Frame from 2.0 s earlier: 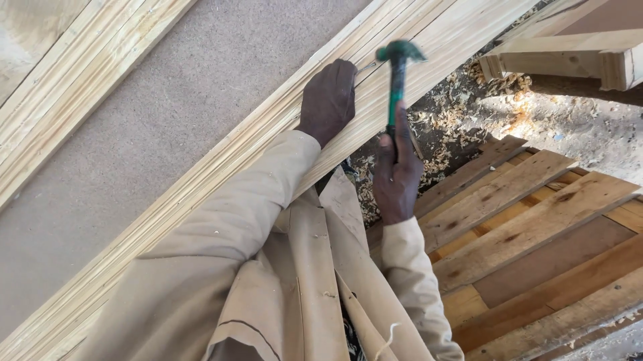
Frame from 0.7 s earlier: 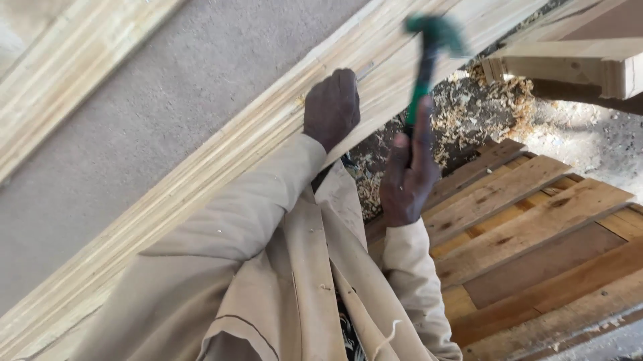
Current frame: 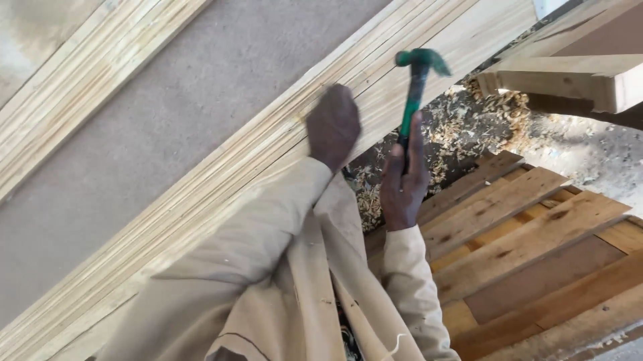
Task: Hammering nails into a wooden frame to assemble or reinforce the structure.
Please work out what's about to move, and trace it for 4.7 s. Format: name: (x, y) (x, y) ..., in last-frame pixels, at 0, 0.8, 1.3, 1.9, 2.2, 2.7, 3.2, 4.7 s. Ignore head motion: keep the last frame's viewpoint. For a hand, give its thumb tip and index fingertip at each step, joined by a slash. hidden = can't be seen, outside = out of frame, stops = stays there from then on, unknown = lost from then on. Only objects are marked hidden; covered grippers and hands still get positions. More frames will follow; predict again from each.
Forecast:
green and black claw hammer: (414, 98) (378, 65) (381, 52) (445, 113) (511, 72) outside outside outside
long steel nail: (357, 64) (347, 38) (344, 28) (372, 69) (384, 57) outside outside outside
left hand: (352, 94)/(346, 94) (331, 54)/(336, 60) (333, 53)/(335, 56) (357, 76)/(361, 65) (369, 73)/(375, 59) outside/(486, 1) outside outside
right hand: (402, 145)/(419, 109) (368, 116)/(382, 85) (379, 111)/(388, 77) (440, 154)/(452, 121) (505, 125)/(517, 89) (638, 46)/(642, 3) (637, 14)/outside outside

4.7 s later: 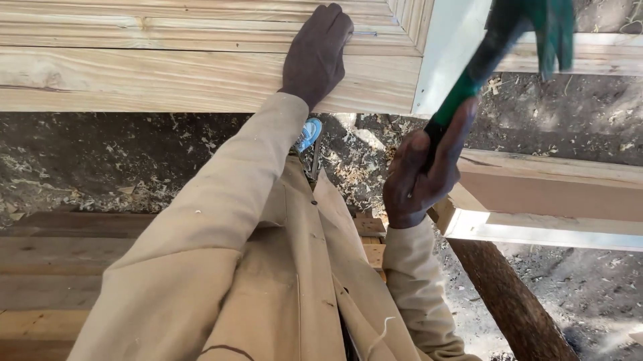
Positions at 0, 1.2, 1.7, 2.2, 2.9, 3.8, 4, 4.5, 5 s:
green and black claw hammer: (470, 82) (405, 77) (370, 67) (386, 55) (384, 63) (381, 55) (396, 51) (378, 47) (380, 38)
long steel nail: (363, 33) (352, 27) (345, 23) (346, 12) (345, 20) (352, 14) (349, 10) (338, 1) (339, 11)
left hand: (335, 40)/(344, 43) (323, 48)/(334, 31) (323, 48)/(335, 32) (321, 40)/(333, 29) (322, 48)/(334, 28) (333, 50)/(339, 17) (335, 54)/(348, 25) (315, 29)/(325, 9) (317, 35)/(323, 11)
right hand: (423, 138)/(458, 115) (382, 129)/(408, 95) (365, 117)/(385, 90) (375, 112)/(394, 80) (365, 116)/(390, 81) (371, 112)/(386, 78) (376, 112)/(401, 76) (360, 103)/(385, 66) (368, 92)/(388, 54)

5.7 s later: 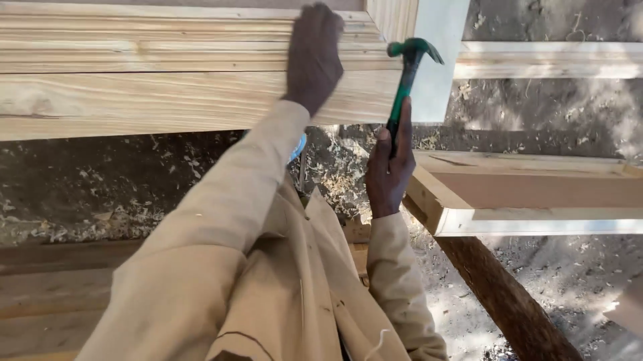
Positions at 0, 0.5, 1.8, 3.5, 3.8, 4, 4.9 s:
green and black claw hammer: (405, 88) (422, 44) (432, 41) (444, 20) (520, 1) (419, 26) (437, 77)
long steel nail: hidden hidden hidden hidden hidden outside (407, 27)
left hand: (333, 39)/(342, 43) (337, 17)/(333, 11) (366, 9)/(371, 1) unknown
right hand: (388, 139)/(409, 107) (399, 98)/(424, 63) (410, 87)/(433, 56) (415, 73)/(439, 39) (454, 65)/(490, 36) (412, 74)/(435, 49) (404, 124)/(430, 101)

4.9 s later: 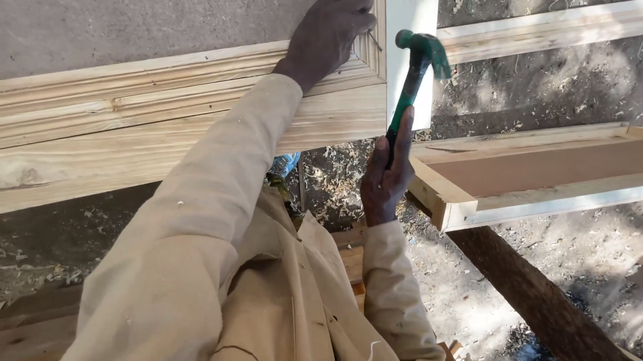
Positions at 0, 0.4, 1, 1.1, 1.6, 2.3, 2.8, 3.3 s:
green and black claw hammer: (409, 92) (470, 130) (404, 144) (404, 136) (399, 136) (410, 152) (411, 134) (395, 0)
long steel nail: (374, 39) (371, 48) (358, 89) (360, 83) (360, 89) (374, 120) (366, 116) hidden
left hand: (349, 30)/(359, 35) (346, 32)/(354, 45) (343, 72)/(352, 72) (337, 75)/(351, 76) (345, 72)/(352, 76) (359, 122)/(363, 116) (350, 113)/(359, 106) unknown
right hand: (383, 143)/(406, 117) (408, 157)/(415, 140) (390, 182)/(410, 155) (388, 181)/(407, 152) (393, 175)/(410, 147) (394, 196)/(411, 169) (400, 172)/(416, 144) (382, 61)/(401, 25)

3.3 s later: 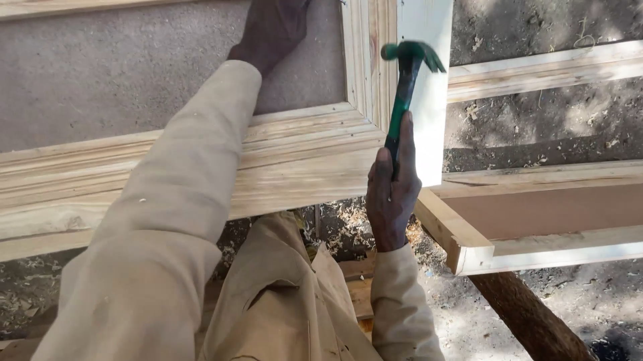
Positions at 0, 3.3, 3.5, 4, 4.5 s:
green and black claw hammer: (402, 100) (408, 2) (393, 1) (421, 9) outside
right hand: (388, 152)/(407, 119) (390, 59)/(418, 18) (389, 55)/(406, 15) (403, 53)/(423, 12) (411, 44)/(433, 5)

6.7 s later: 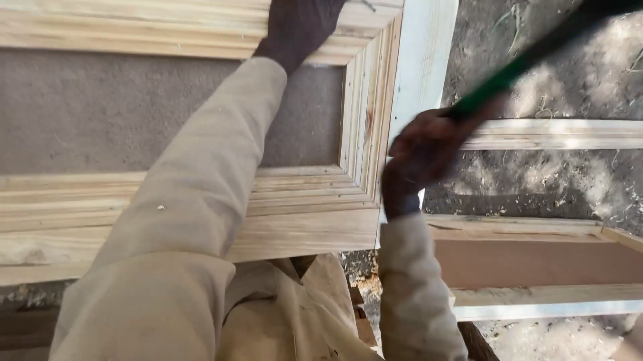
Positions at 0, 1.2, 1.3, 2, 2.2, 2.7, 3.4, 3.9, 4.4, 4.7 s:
green and black claw hammer: (517, 68) (378, 38) (442, 38) (367, 67) (372, 55) (370, 36) (375, 87) (366, 77) (389, 73) (359, 75)
long steel nail: (367, 5) (324, 11) (324, 8) (316, 15) (321, 16) (318, 18) (322, 26) (325, 31) stops
left hand: (334, 9)/(332, 13) (301, 4)/(303, 14) outside (294, 11)/(297, 22) (297, 14)/(299, 24) (292, 18)/(297, 24) (293, 14)/(296, 16) (310, 22)/(305, 27) (304, 25)/(306, 34) (302, 26)/(297, 34)
right hand: (448, 128)/(485, 106) (370, 95)/(389, 50) (413, 103)/(454, 61) (358, 120)/(378, 81) (361, 110)/(381, 68) (362, 95)/(383, 51) (364, 130)/(383, 95) (354, 134)/(377, 94) (372, 133)/(400, 90) (352, 121)/(367, 88)

